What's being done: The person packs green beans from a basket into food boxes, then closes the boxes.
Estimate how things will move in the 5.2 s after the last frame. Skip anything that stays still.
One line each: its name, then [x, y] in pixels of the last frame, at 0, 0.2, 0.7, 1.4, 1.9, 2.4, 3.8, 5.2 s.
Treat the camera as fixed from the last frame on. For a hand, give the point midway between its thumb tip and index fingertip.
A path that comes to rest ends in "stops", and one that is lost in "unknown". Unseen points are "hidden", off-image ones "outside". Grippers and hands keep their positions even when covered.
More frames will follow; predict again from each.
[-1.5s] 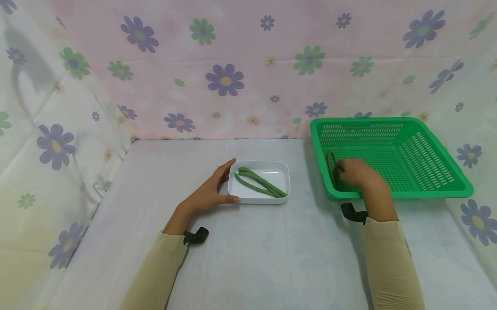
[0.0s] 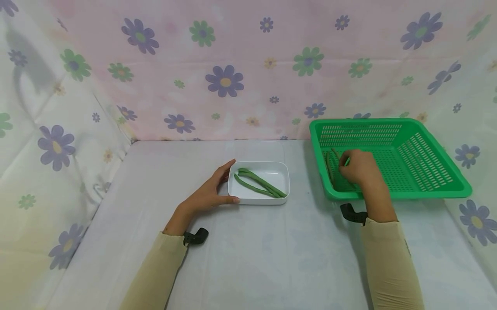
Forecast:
green bean: [341, 164] [342, 161] [341, 152] [321, 149] [293, 159] [268, 172] [258, 179] [260, 180]
right hand: [336, 168] [337, 166] [337, 158] [318, 154] [293, 164] [271, 175] [259, 178] [328, 143]

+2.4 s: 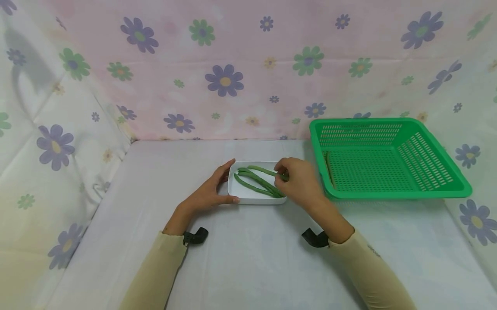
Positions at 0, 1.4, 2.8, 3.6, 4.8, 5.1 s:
green bean: [268, 172] [258, 179] stops
right hand: [271, 175] [259, 178] [328, 143] [334, 171] [330, 174] [330, 173]

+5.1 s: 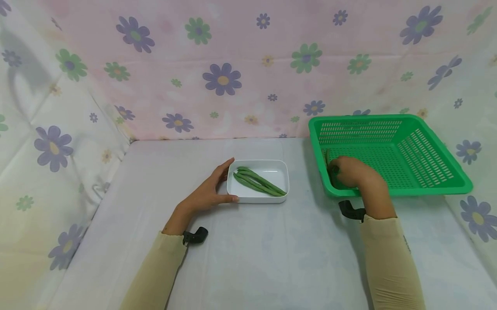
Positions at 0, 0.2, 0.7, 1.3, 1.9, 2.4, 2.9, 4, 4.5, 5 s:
green bean: [329, 166] [329, 166] [331, 166] [336, 164] [339, 150] [321, 136] [284, 148] [258, 177] stops
right hand: [330, 171] [330, 170] [329, 170] [331, 168] [335, 153] [320, 142] [283, 152] [256, 177] [256, 179] [261, 166]

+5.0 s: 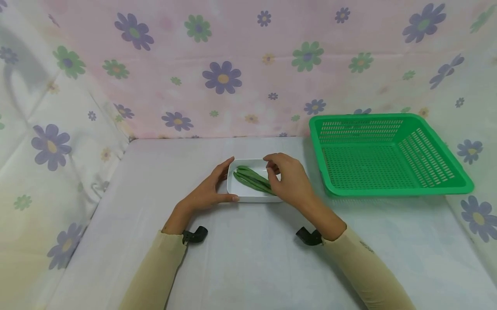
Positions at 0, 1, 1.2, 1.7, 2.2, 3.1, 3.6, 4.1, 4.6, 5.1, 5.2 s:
right hand: [261, 165] [319, 138] [325, 139] [322, 156] [322, 166] [324, 170] [325, 167] [322, 165] [319, 166] [323, 171] [322, 170]

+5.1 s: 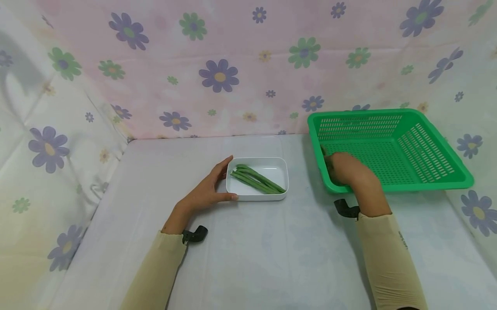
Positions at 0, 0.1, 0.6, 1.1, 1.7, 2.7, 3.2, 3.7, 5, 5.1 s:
green bean: [327, 162] [328, 162] [327, 162] [328, 160] [332, 154] [340, 132] [336, 124] [321, 123] [259, 166] [257, 168]
right hand: [322, 168] [321, 167] [323, 171] [321, 164] [323, 156] [329, 134] [328, 129] [314, 131] [254, 172] [253, 175]

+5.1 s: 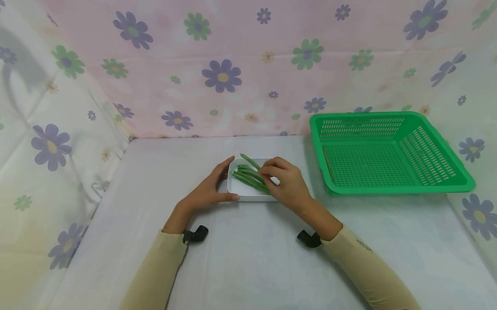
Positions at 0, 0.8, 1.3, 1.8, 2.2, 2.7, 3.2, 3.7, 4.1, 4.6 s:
right hand: [255, 175] [255, 181] [257, 182] [262, 172] [285, 156] [313, 141] [322, 143] [324, 156] [324, 166] [324, 168]

